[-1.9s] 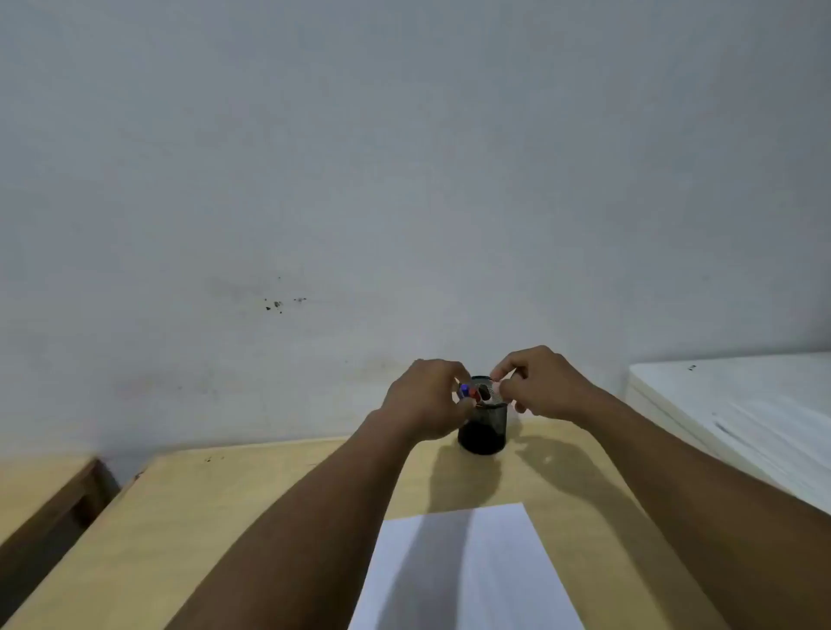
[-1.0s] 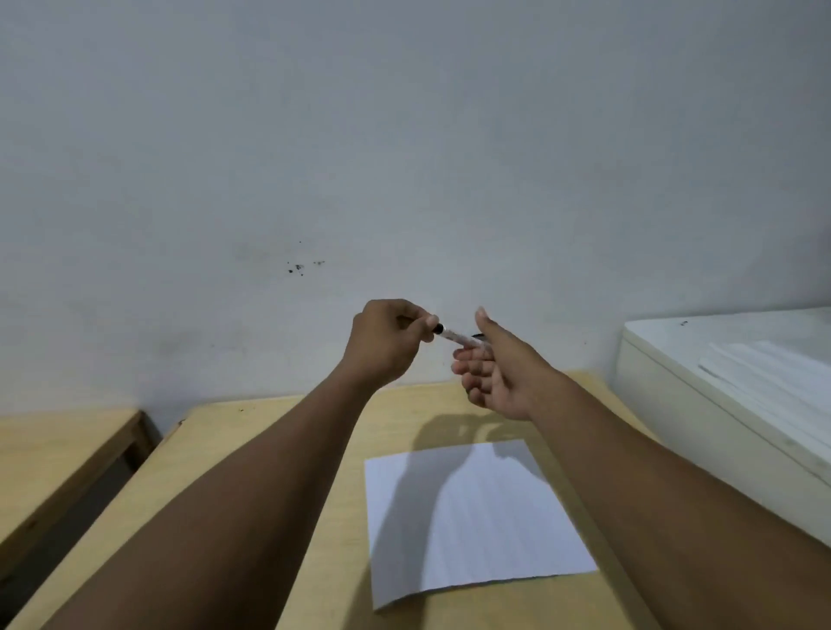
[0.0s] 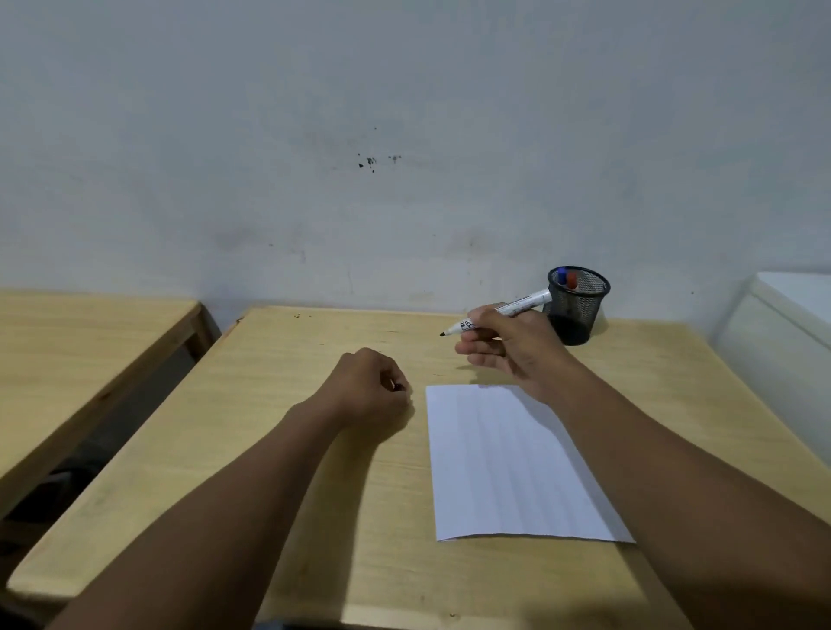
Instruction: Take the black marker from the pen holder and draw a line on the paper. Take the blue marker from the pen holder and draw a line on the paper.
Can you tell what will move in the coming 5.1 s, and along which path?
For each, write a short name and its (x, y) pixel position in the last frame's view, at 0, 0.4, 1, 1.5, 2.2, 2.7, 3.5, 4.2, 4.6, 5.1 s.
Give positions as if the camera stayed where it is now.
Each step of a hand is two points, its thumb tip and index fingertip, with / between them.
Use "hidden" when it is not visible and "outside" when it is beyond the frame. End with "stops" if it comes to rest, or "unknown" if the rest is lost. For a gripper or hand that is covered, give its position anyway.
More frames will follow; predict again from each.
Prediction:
black marker: (497, 313) (484, 334) (477, 361) (501, 343) (547, 291) (566, 279) (585, 277) (584, 287) stops
black marker cap: (417, 359) (400, 394) (400, 394) (400, 394) (476, 296) (507, 286) (553, 281) (586, 278) stops
blue marker: (562, 283) (562, 283) (562, 283) (562, 283) (562, 283) (562, 283) (562, 283) (565, 271) (478, 240) (457, 276)
blue marker cap: (562, 275) (562, 275) (562, 275) (562, 275) (562, 275) (562, 275) (562, 275) (503, 245) (460, 223) (409, 280)
left hand: (401, 395)/(409, 397) (434, 402)/(410, 364) (444, 422)/(415, 364) (438, 411)/(416, 373) (478, 277)/(478, 297) (512, 271)/(509, 292) (589, 249)/(571, 243) (560, 239)/(560, 240) (444, 212)/(451, 215) (393, 279)/(398, 283)
right hand: (470, 319)/(468, 323) (450, 346)/(448, 351) (438, 378)/(441, 380) (462, 345)/(461, 354) (523, 285)/(523, 293) (533, 271)/(529, 282) (615, 280)/(610, 272) (606, 259)/(592, 265) (481, 237)/(506, 241) (415, 270)/(419, 282)

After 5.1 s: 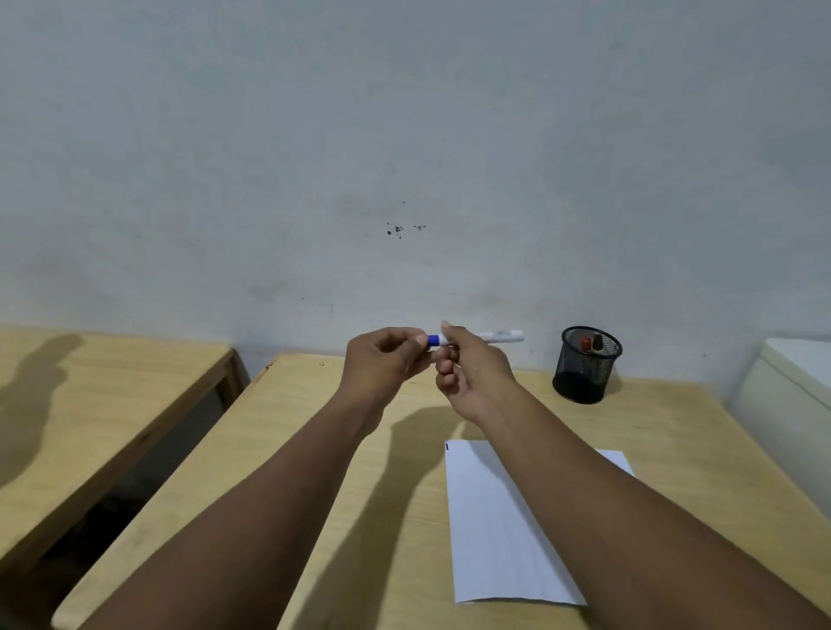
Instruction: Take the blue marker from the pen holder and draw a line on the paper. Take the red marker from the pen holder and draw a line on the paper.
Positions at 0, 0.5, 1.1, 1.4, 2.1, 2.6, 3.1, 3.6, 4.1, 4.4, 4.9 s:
blue marker: (476, 338) (522, 338) (493, 418) (492, 419) (548, 348) (602, 328) (599, 330) (570, 315) (570, 330) (575, 343) (575, 343)
blue marker cap: (432, 340) (402, 419) (424, 449) (424, 449) hidden hidden hidden (526, 301) (562, 320) (574, 336) (574, 336)
red marker: (586, 351) (586, 351) (586, 351) (586, 351) (586, 351) (586, 351) (586, 351) (586, 351) (586, 351) (583, 344) (591, 321)
red marker cap: (586, 343) (586, 343) (586, 343) (586, 343) (586, 343) (586, 343) (586, 343) (586, 343) (586, 343) (584, 339) (519, 330)
left hand: (418, 340)/(422, 343) (392, 411)/(398, 419) (447, 469)/(439, 433) (457, 472)/(437, 433) (483, 345)/(482, 352) (534, 326)/(534, 334) (548, 333)/(543, 343) (542, 302)/(533, 308) (578, 326)/(571, 319) (582, 340)/(590, 326) (594, 288)/(581, 293)
right hand: (438, 331)/(442, 343) (488, 356)/(480, 365) (462, 435)/(463, 437) (459, 434)/(462, 436) (524, 341)/(514, 348) (574, 321)/(564, 327) (567, 322)/(546, 335) (616, 348)/(619, 346) (633, 332)/(630, 339) (623, 337)/(618, 346) (621, 326)/(612, 328)

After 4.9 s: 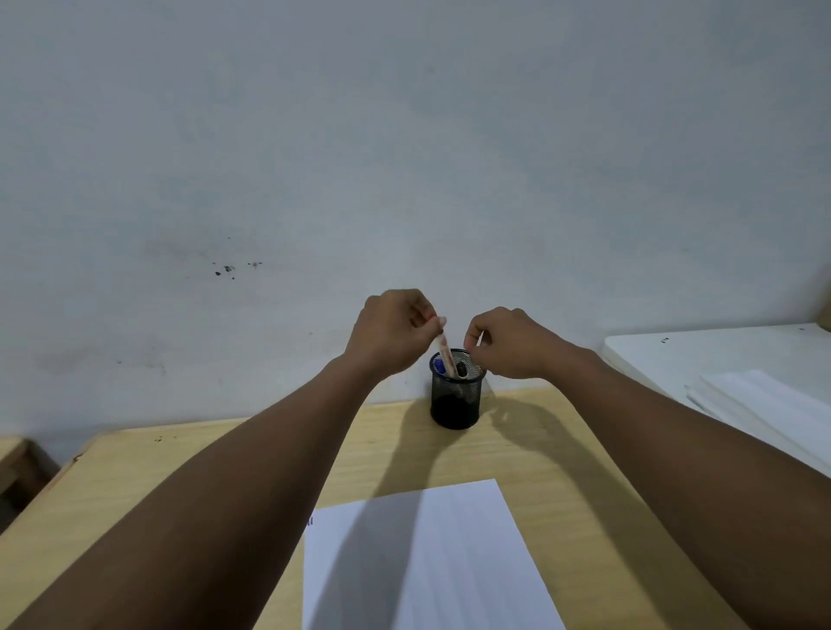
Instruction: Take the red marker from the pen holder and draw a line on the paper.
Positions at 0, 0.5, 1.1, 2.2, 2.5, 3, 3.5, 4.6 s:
red marker: (445, 351) (323, 386) (323, 441) (370, 450) (372, 474) (364, 482) (403, 425) (409, 351)
red marker cap: (372, 372) (268, 380) (264, 470) (274, 519) (277, 523) (275, 526) (262, 482) hidden
left hand: (442, 317)/(432, 322) (262, 366)/(270, 382) (257, 469)/(269, 475) (277, 528)/(285, 527) (281, 538)/(286, 536) (315, 555)/(285, 530) (278, 486)/(280, 485) (365, 359)/(361, 369)
right hand: (475, 351)/(468, 353) (328, 399)/(352, 405) (288, 448)/(298, 451) (329, 478)/(333, 475) (332, 495)/(341, 501) (320, 509)/(337, 511) (367, 425)/(366, 426) (428, 379)/(445, 397)

